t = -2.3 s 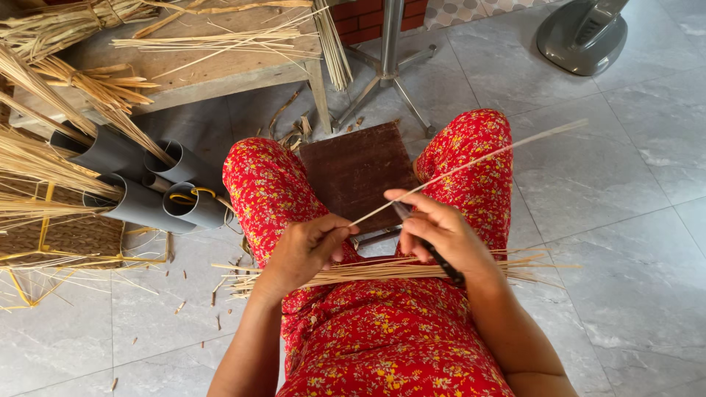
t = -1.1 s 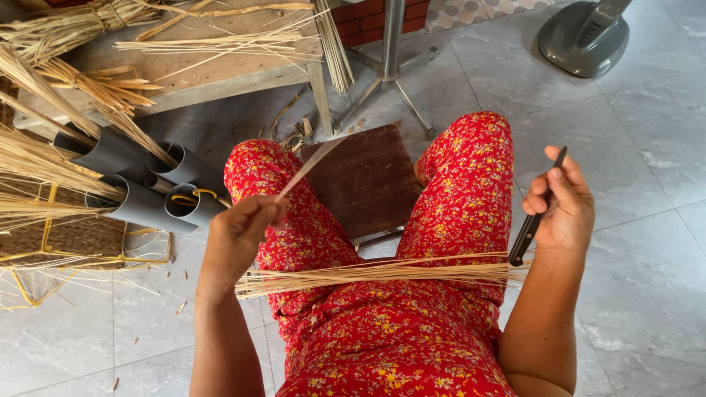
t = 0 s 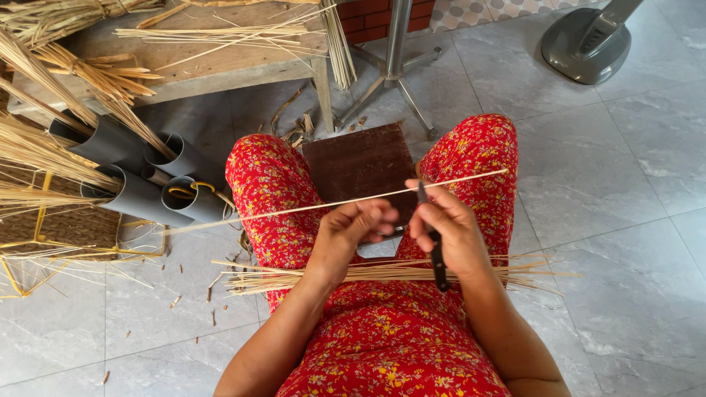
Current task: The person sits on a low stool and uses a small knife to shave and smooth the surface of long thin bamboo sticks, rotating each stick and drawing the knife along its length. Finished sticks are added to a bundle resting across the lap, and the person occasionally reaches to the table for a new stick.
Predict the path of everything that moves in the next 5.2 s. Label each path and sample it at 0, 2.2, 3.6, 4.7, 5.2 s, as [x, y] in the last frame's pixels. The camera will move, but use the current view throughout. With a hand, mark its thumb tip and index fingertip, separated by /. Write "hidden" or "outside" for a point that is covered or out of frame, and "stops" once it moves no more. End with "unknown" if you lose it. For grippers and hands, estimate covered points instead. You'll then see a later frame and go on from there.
small black-handled knife: [434, 237] [455, 231] [476, 219] [426, 241] [503, 215]
long thin bamboo stick: [336, 203] [432, 193] [440, 190] [448, 176] [417, 205]
right hand: [424, 206]/[410, 184] [450, 199]/[436, 184] [478, 184]/[471, 166] [410, 214]/[395, 198] [512, 179]/[509, 161]

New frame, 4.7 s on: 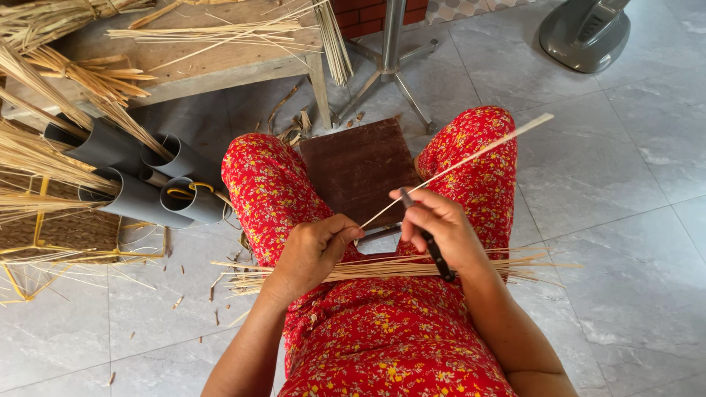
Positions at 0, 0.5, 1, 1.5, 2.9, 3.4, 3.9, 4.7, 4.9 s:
small black-handled knife: [427, 236] [503, 208] [444, 240] [427, 237] [423, 240] [443, 226] [508, 214] [452, 224] [487, 211]
long thin bamboo stick: [447, 171] [417, 201] [448, 172] [460, 172] [458, 165] [440, 181] [409, 159] [445, 180] [428, 195]
left hand: [354, 233]/[358, 231] [330, 241]/[336, 239] [357, 233]/[360, 231] [360, 234]/[361, 230] [367, 236]/[364, 229] [350, 240]/[353, 240] [331, 227]/[335, 228] [354, 238]/[356, 239] [340, 239]/[344, 241]
right hand: [410, 210]/[395, 194] [512, 172]/[509, 154] [433, 217]/[416, 192] [414, 210]/[397, 200] [402, 216]/[385, 207] [435, 199]/[421, 186] [509, 181]/[500, 158] [444, 194]/[430, 182] [487, 178]/[480, 163]

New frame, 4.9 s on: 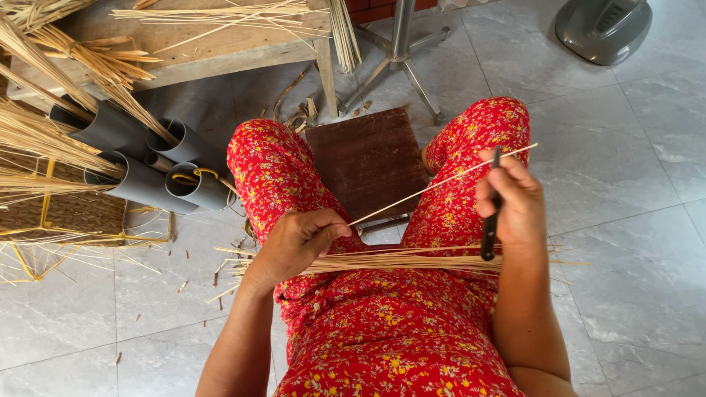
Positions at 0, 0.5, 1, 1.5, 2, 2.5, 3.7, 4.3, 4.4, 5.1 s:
small black-handled knife: [492, 205] [505, 210] [426, 237] [472, 212] [512, 205] [413, 237] [521, 203] [449, 217] [463, 214] [433, 238]
long thin bamboo stick: [432, 187] [425, 146] [473, 160] [441, 179] [398, 151] [466, 167] [399, 164] [440, 176] [433, 180] [434, 156]
left hand: [342, 229]/[346, 232] [339, 213]/[344, 217] [368, 223]/[369, 225] [349, 227]/[353, 235] [314, 216]/[320, 225] [359, 222]/[363, 221] [321, 221]/[329, 225] [345, 226]/[352, 228] [341, 229]/[347, 231] [349, 217]/[354, 223]
right hand: [494, 171]/[487, 156] [513, 173]/[500, 154] [409, 209]/[390, 197] [471, 180]/[458, 164] [515, 169]/[508, 148] [394, 213]/[376, 200] [524, 166]/[518, 144] [438, 189]/[422, 177] [457, 181]/[444, 169] [420, 212]/[403, 188]

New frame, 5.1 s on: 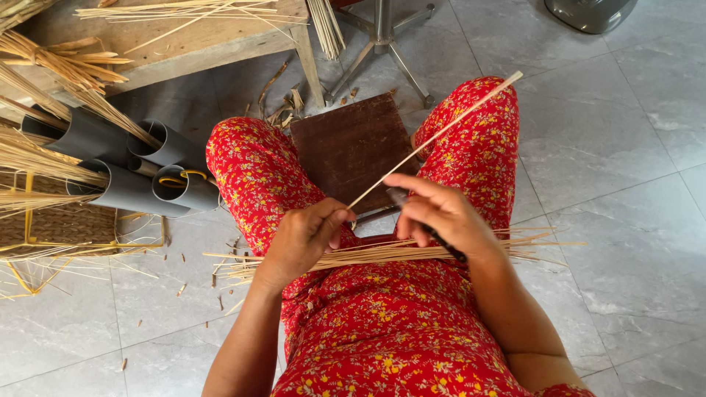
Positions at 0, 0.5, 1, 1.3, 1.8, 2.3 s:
small black-handled knife: [428, 227] [419, 217] [506, 185] [466, 206] [413, 222] [464, 197]
long thin bamboo stick: [424, 144] [432, 156] [399, 170] [404, 138] [444, 143] [424, 165]
left hand: [342, 212]/[347, 218] [348, 221]/[354, 228] [316, 227]/[327, 232] [330, 210]/[338, 214] [348, 216]/[356, 223] [328, 224]/[336, 230]
right hand: [413, 202]/[395, 178] [403, 191]/[386, 181] [513, 148]/[507, 131] [460, 175]/[445, 153] [395, 197]/[376, 184] [459, 164]/[446, 147]

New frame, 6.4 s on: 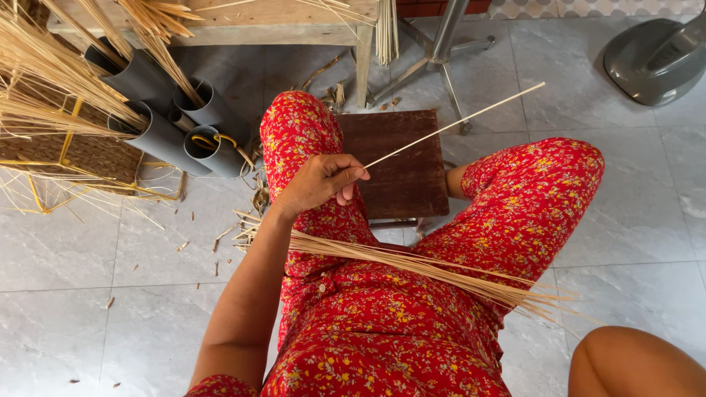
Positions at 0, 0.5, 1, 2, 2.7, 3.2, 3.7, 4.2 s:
small black-handled knife: hidden hidden hidden [426, 242] [505, 226] [533, 234] [441, 232] [510, 224]
long thin bamboo stick: [443, 128] [434, 128] [435, 126] [516, 155] [450, 191] [429, 141] [470, 169] [441, 191]
left hand: [359, 171]/[365, 177] [354, 172]/[359, 178] [355, 170]/[361, 177] [368, 214]/[376, 222] [333, 220]/[340, 227] [319, 200]/[329, 204] [350, 213]/[358, 221] [331, 216]/[338, 223]

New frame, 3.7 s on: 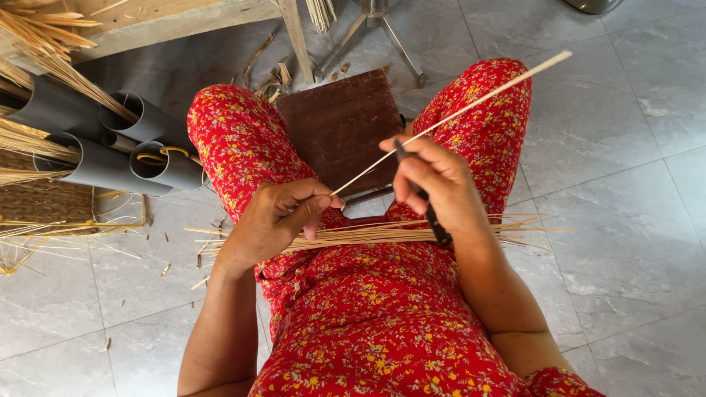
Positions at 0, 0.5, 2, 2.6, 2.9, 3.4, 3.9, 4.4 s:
small black-handled knife: [422, 195] [488, 171] [474, 174] [464, 187] [415, 200] [461, 176] [506, 171] [428, 191]
long thin bamboo stick: [437, 125] [413, 155] [422, 148] [417, 109] [433, 126] [416, 145] [396, 124] [419, 137]
left hand: [327, 200]/[338, 205] [309, 208]/[318, 212] [317, 208]/[327, 212] [311, 190]/[324, 195] [324, 200]/[334, 205] [313, 208]/[324, 211] [296, 197]/[305, 201] [318, 204]/[329, 210]
right hand: [405, 161]/[385, 147] [491, 132]/[478, 115] [474, 138]/[461, 119] [466, 151]/[451, 119] [397, 165]/[374, 153] [461, 140]/[444, 123] [519, 133]/[509, 105] [416, 157]/[395, 145]

